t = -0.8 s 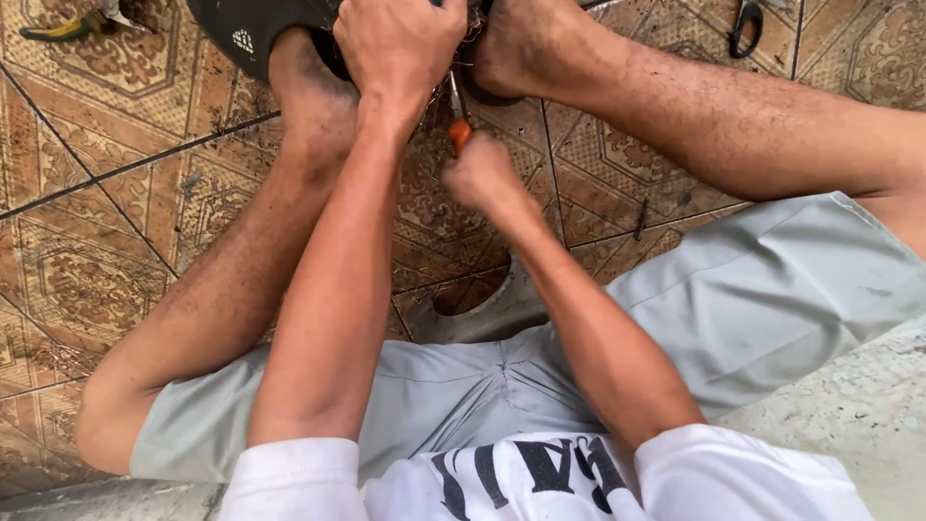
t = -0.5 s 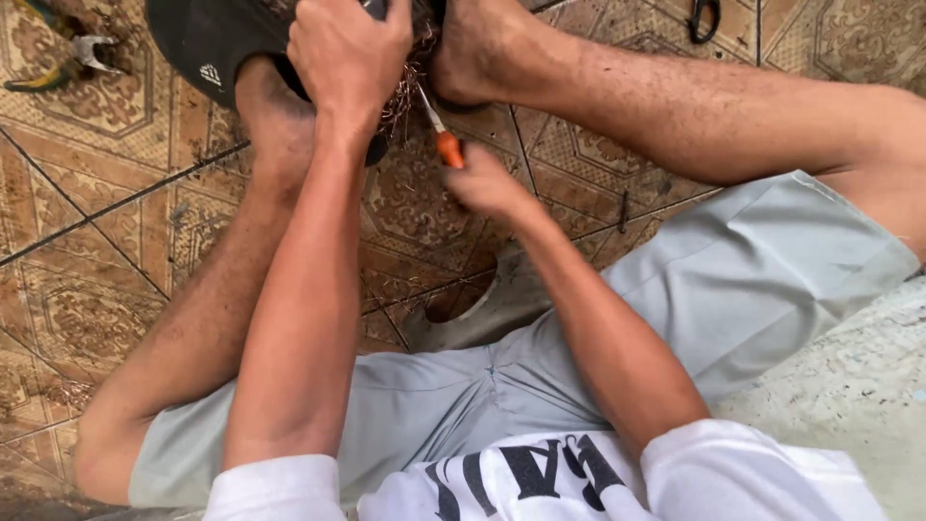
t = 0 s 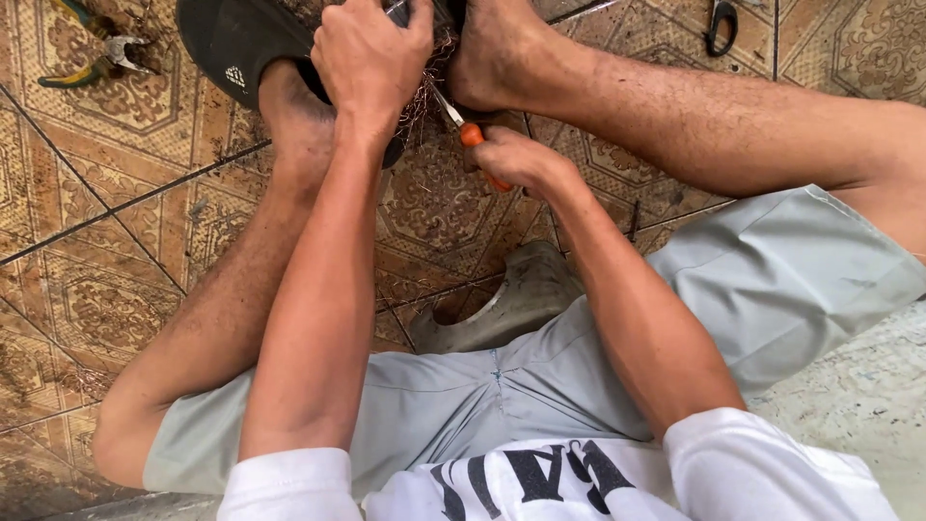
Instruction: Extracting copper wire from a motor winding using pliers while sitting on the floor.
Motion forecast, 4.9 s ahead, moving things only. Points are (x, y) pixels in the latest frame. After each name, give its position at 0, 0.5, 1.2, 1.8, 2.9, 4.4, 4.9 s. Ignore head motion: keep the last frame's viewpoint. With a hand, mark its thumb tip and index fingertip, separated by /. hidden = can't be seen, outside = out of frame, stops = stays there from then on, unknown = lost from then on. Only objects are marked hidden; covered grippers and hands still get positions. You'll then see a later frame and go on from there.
orange-handled needle-nose pliers: (467, 132) (440, 131) (462, 115) (455, 125) (460, 136) (431, 126) (449, 122)
motor stator with copper windings: (422, 26) (418, 26) (429, 33) (427, 26) (421, 28) (403, 31) (401, 19)
tangled copper wire strands: (421, 98) (415, 106) (422, 107) (428, 101) (422, 101) (407, 129) (411, 114)
left hand: outside/(386, 14) outside/(385, 12) outside/(397, 39) outside/(385, 10) outside/(385, 15) outside/(384, 36) outside/(384, 30)
right hand: (484, 160)/(474, 168) (446, 164)/(464, 153) (458, 133)/(457, 143) (446, 145)/(451, 149) (462, 163)/(475, 154) (456, 49)/outside (444, 139)/(444, 130)

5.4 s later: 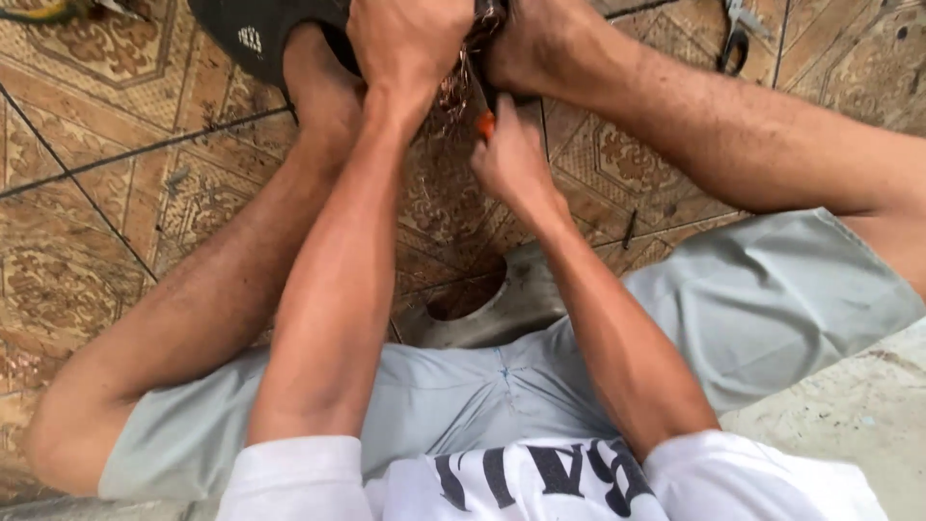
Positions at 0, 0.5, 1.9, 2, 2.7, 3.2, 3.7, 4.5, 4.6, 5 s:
orange-handled needle-nose pliers: (485, 122) (496, 138) (518, 142) (508, 129) (510, 127) (511, 126) (491, 114) (518, 216) (516, 224) (525, 258)
tangled copper wire strands: (453, 95) (459, 109) (453, 123) (448, 114) (454, 118) (454, 119) (449, 121) (457, 154) (458, 157) (469, 185)
left hand: outside/(436, 6) outside outside/(447, 37) outside outside outside/(448, 24) outside outside/(448, 18) outside outside
right hand: (486, 146)/(496, 116) (502, 164)/(511, 129) (514, 14)/outside outside (523, 152)/(522, 148) (520, 151)/(514, 141) (503, 146)/(496, 135) (522, 245)/(524, 231) (519, 254)/(524, 237) (518, 284)/(511, 266)

